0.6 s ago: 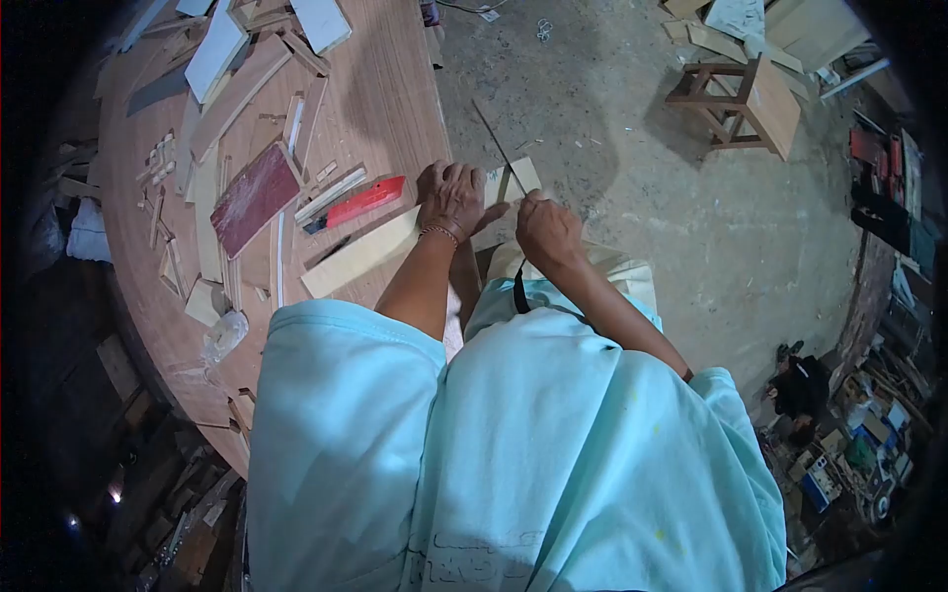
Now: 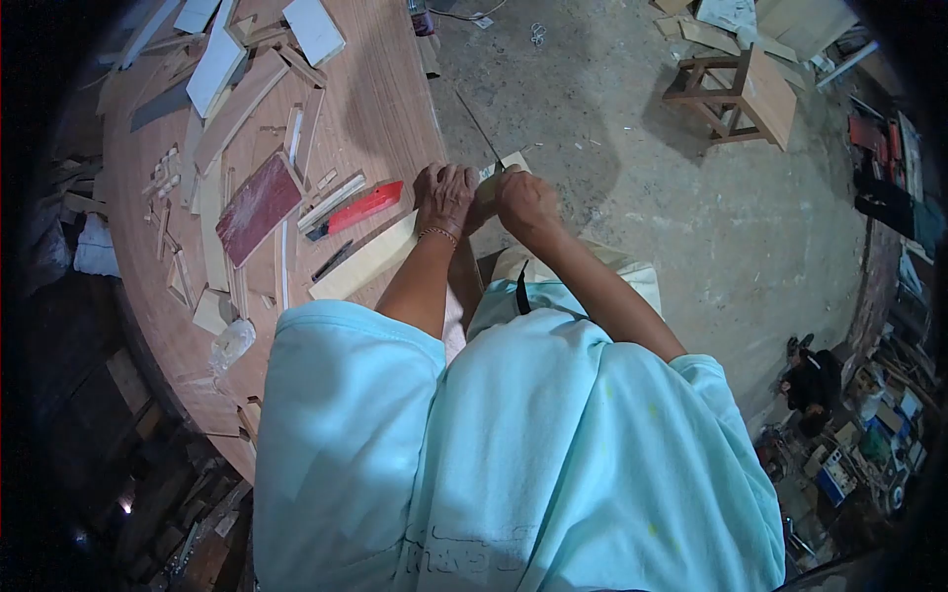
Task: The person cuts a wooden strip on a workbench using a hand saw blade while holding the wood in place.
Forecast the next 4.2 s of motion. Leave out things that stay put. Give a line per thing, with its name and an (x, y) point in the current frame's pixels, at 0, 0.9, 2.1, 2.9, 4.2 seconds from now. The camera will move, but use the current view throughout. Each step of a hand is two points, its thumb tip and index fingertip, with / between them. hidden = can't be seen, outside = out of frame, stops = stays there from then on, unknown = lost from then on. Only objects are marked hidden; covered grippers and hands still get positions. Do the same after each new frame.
thin metal hacksaw blade: (484, 136) (489, 141) (483, 136) (489, 122) (309, 212)
long pale wooden strip: (403, 237) (400, 235) (401, 236) (404, 244) (415, 328)
left hand: (482, 195)/(464, 176) (480, 195)/(465, 175) (482, 190)/(461, 167) (492, 188)/(453, 159) (424, 221)/(380, 239)
right hand: (506, 185)/(512, 184) (509, 197)/(517, 199) (510, 183)/(518, 188) (528, 185)/(536, 189) (390, 193)/(385, 186)

